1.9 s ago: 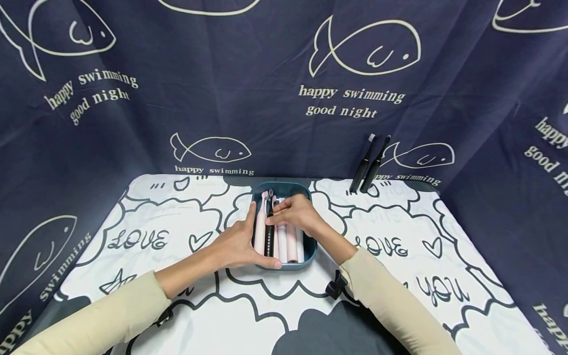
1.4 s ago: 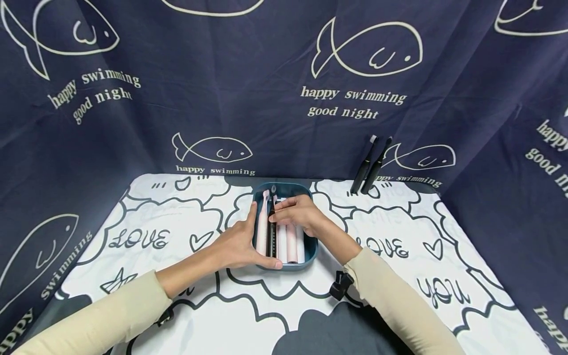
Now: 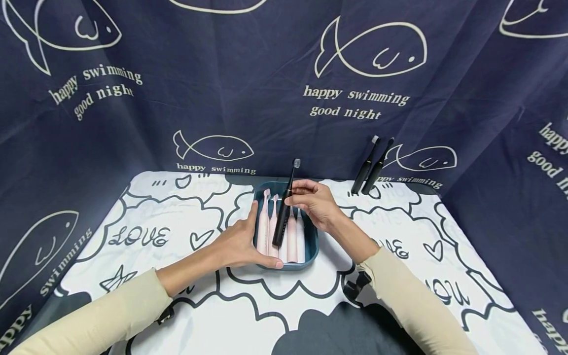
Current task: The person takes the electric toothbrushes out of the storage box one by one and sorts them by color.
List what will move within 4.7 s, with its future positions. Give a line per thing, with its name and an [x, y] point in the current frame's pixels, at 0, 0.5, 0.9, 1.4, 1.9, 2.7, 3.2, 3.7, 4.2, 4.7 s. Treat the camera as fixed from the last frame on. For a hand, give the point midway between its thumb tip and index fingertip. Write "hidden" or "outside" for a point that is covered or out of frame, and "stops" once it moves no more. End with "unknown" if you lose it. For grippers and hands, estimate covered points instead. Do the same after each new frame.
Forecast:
black electric toothbrush: [285, 206] [297, 193] [308, 185] [326, 176] [344, 171] [360, 173] [368, 175] [371, 176] stops
right hand: [294, 194] [306, 188] [318, 181] [337, 172] [353, 167] [370, 170] [377, 171] [379, 172] stops

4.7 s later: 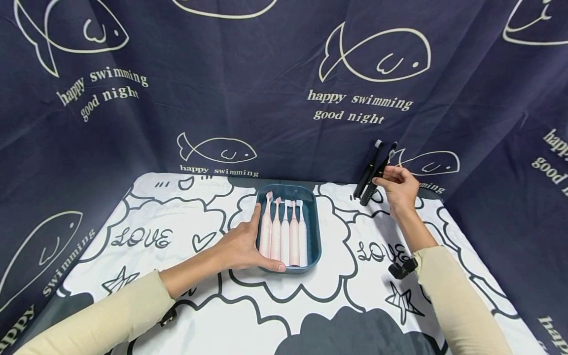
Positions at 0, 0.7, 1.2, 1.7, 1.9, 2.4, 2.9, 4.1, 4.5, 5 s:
right hand: [384, 175] [384, 178] [384, 181] [383, 190] [379, 193] [362, 196] [343, 201] [317, 199] [313, 200] [308, 199]

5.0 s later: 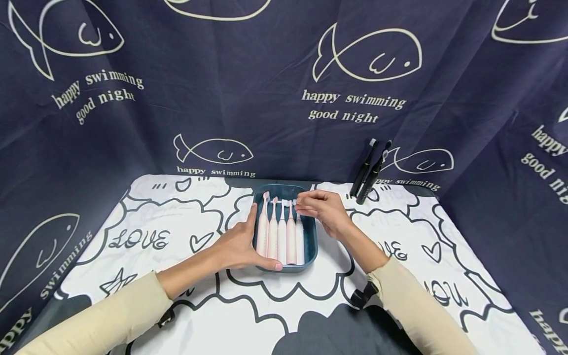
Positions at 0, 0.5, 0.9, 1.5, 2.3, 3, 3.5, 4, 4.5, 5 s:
right hand: [304, 198] [298, 202] [294, 205] [294, 206] [280, 212] [269, 221] [267, 224] [271, 224] [273, 218] [276, 214]

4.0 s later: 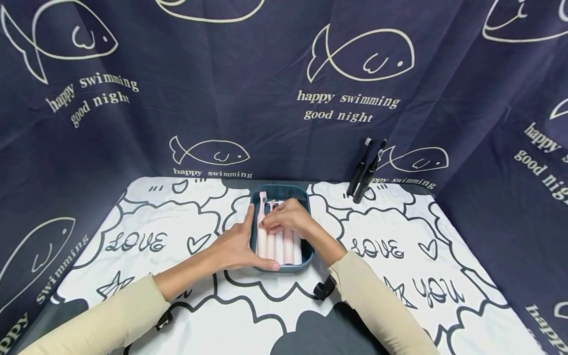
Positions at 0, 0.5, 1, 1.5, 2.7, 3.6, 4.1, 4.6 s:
pink electric toothbrush: [262, 224] [263, 221] [265, 218] [270, 214] [287, 202] [318, 187] [338, 180] [358, 174]
right hand: [268, 224] [270, 219] [272, 214] [278, 211] [294, 202] [326, 190] [345, 184] [363, 180]

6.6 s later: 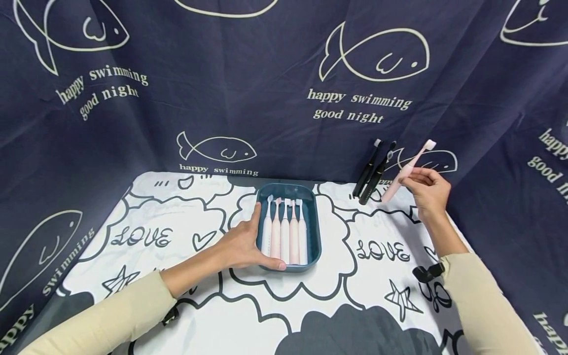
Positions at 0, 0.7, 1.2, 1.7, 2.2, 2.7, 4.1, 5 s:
right hand: [411, 175] [410, 175] [414, 176] [415, 177] [415, 176] [417, 180] [378, 205] [350, 204]

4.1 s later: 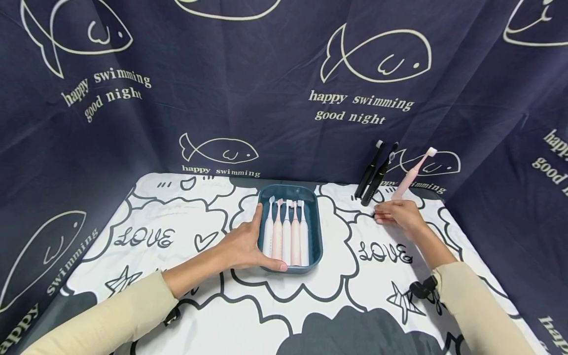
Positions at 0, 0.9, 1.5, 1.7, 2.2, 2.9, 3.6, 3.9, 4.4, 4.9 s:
right hand: [380, 207] [352, 206] [335, 202] [327, 201] [308, 205] [294, 211] [297, 217] [296, 215] [297, 212] [304, 207]

